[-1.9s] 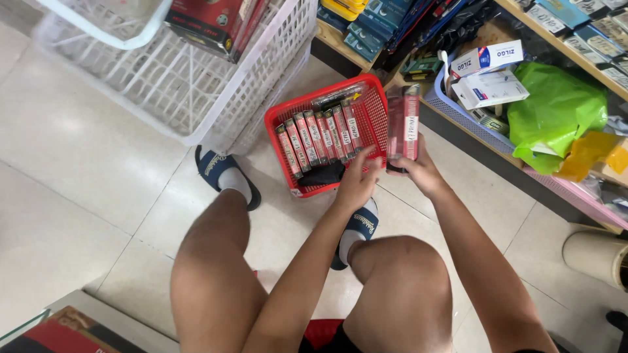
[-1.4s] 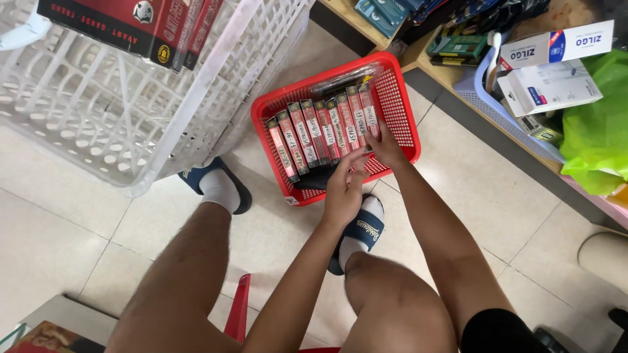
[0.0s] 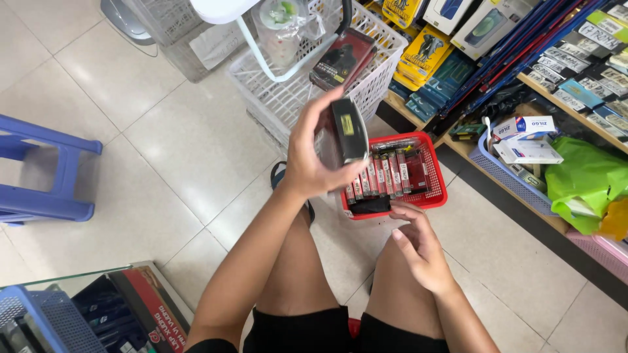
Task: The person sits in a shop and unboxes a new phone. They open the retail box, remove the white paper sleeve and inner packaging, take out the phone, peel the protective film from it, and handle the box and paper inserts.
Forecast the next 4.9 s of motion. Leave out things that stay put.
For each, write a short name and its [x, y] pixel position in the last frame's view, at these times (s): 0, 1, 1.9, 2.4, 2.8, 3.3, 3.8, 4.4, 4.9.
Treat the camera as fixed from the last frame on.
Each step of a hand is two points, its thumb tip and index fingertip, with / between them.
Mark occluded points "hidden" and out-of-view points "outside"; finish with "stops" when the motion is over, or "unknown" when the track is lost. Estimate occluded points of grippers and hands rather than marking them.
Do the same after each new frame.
red and black gorilla box: [342, 132] outside outside outside outside outside outside outside outside
left hand: [362, 161]/[334, 93] outside outside outside outside outside outside outside/[251, 349] outside/[248, 349]
right hand: [395, 233]/[394, 210] outside outside outside outside outside outside outside outside

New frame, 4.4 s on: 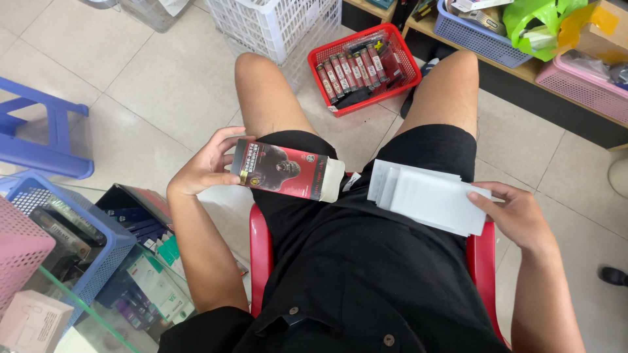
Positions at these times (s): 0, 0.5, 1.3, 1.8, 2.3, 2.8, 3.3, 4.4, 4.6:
stack of white sleeves: [424, 198] [432, 222] stops
white paper sleeve: [437, 201] [445, 172] [377, 219] [393, 214] [387, 233] [383, 232] [385, 208] [379, 226] [375, 226]
left hand: [238, 184]/[243, 130] [252, 123]/[236, 105] [372, 251]/[408, 216] [367, 247]/[405, 205] [369, 260]/[400, 216] [371, 258]/[402, 221] [358, 245]/[391, 228] [375, 250]/[403, 207] [377, 252]/[405, 209]
right hand: [472, 195]/[473, 190] [482, 162]/[492, 138] [404, 233]/[402, 201] [402, 239]/[404, 219] [420, 246]/[417, 233] [414, 241]/[410, 231] [444, 188]/[452, 180] [412, 232]/[410, 207] [413, 222]/[416, 211]

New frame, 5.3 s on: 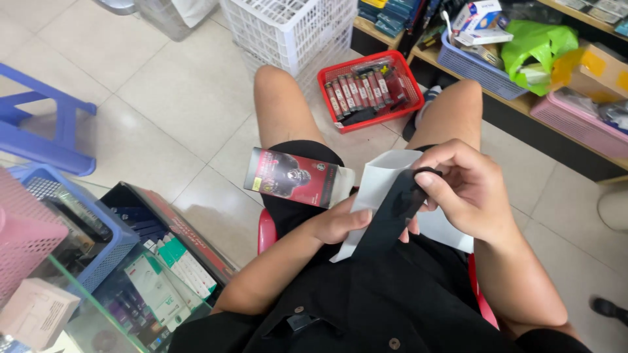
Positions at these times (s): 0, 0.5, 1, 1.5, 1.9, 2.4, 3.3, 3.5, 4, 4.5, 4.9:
white paper sleeve: [371, 196] [375, 187] [337, 194] [342, 201] [356, 203] [353, 166] [381, 199] [383, 199] [394, 200] [389, 204] [424, 197]
black glass screen protector: [392, 214] [388, 205] [352, 170] [351, 173] [373, 184] [421, 187] [508, 212] [482, 207] [459, 189] [400, 197] hidden
left hand: [370, 214]/[416, 203] [365, 214]/[412, 185] [319, 166]/[375, 153] [317, 168]/[372, 163] [344, 183]/[392, 199] [354, 172]/[377, 159] [379, 195]/[379, 191] [380, 196]/[378, 189] [393, 205]/[385, 190] [395, 211]/[389, 195] [405, 217]/[396, 185]
right hand: [422, 177]/[421, 169] [416, 173]/[416, 162] [358, 269]/[335, 234] [376, 236]/[339, 189] [395, 161]/[383, 126] [477, 138]/[469, 140] [598, 214]/[593, 193] [551, 216]/[552, 190] [498, 185]/[521, 186] [411, 228]/[411, 205] [446, 197]/[473, 172]

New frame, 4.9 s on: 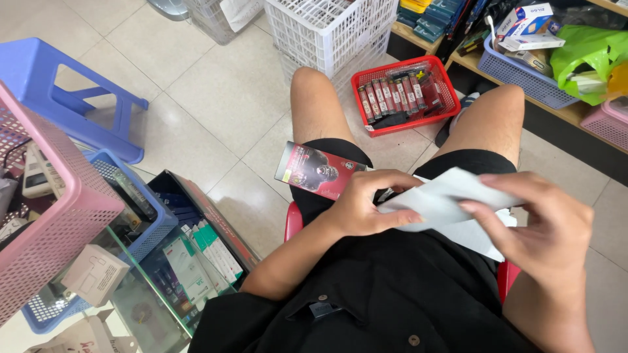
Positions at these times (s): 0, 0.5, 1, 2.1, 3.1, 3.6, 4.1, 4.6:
red and black gorilla box: [318, 172] [318, 172] [326, 170] [369, 168] [353, 189] [345, 193] [336, 199] [333, 204]
white paper sleeve: [444, 201] [430, 204] [473, 180] [448, 195] hidden hidden hidden hidden
white paper sleeve: hidden hidden hidden hidden [460, 219] [460, 220] [465, 211] [424, 191]
left hand: [423, 219]/[417, 187] [416, 208]/[413, 193] [355, 208]/[371, 161] [397, 198]/[393, 134] [391, 220]/[405, 160] [396, 206]/[402, 163] [398, 201]/[407, 177] [428, 247]/[423, 164]
right hand: [466, 202]/[496, 178] [433, 229]/[438, 196] [505, 180]/[527, 165] [475, 211]/[526, 212] [449, 227]/[448, 177] [461, 202]/[463, 197] [474, 190]/[476, 184] [449, 180]/[460, 175]

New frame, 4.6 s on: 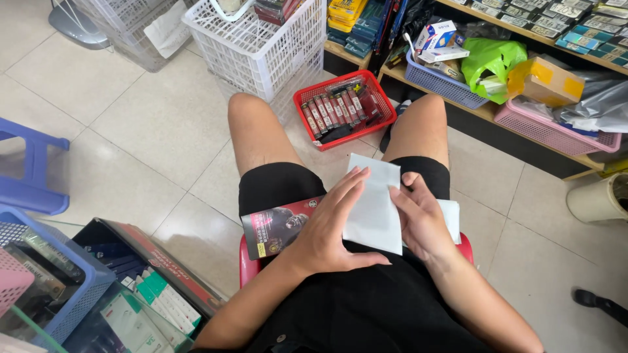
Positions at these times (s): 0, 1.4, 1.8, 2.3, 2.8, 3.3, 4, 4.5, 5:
white paper sleeve: [374, 204] [357, 269] [384, 249] [381, 250] [344, 210] [328, 187] [319, 191] [337, 206] [354, 211]
black glass screen protector: hidden hidden hidden [409, 230] [416, 229] [353, 206] [339, 196] [359, 223] [391, 214]
left hand: [385, 259]/[366, 182] [350, 295]/[378, 274] [356, 286]/[379, 248] [373, 292]/[397, 262] [353, 231]/[378, 219] [323, 207]/[372, 216] [314, 193]/[350, 192] [336, 225]/[364, 249] [346, 220]/[348, 205]
right hand: [396, 189]/[405, 183] [378, 266]/[373, 250] [427, 233]/[423, 220] [420, 229]/[415, 223] [479, 191]/[478, 192] [378, 208]/[394, 165] [357, 247]/[325, 208] [372, 202]/[368, 168] [387, 222]/[387, 209]

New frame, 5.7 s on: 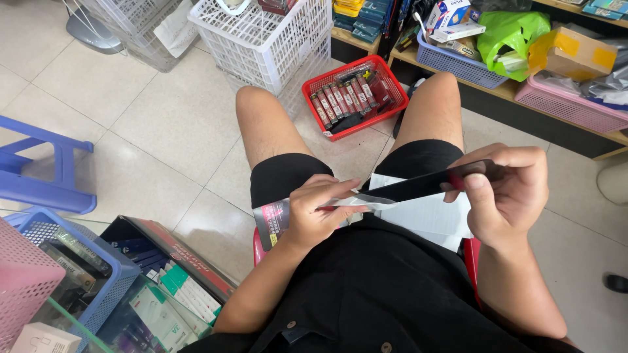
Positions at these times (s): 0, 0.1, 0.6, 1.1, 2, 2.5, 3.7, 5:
red and black gorilla box: [277, 221] [277, 221] [277, 221] [277, 221] [277, 221] [277, 221] [277, 221] [325, 186]
white paper sleeve: [355, 203] [358, 199] [364, 201] [357, 189] [362, 197] [373, 202] [372, 208] [427, 182]
black glass screen protector: [432, 183] [437, 179] [424, 181] [470, 176] [409, 211] [440, 212] [377, 197] hidden
left hand: [363, 207]/[357, 187] [363, 204]/[356, 178] [365, 200]/[364, 189] [353, 191]/[357, 182] [353, 193]/[354, 173] [356, 201]/[357, 193] [367, 209]/[362, 198] [354, 206]/[333, 167]
right hand: [474, 172]/[494, 163] [480, 169]/[503, 165] [451, 171]/[473, 156] [494, 167]/[520, 162] [384, 216]/[387, 201] [461, 175]/[471, 172] [383, 208]/[381, 186] [452, 186]/[475, 170]

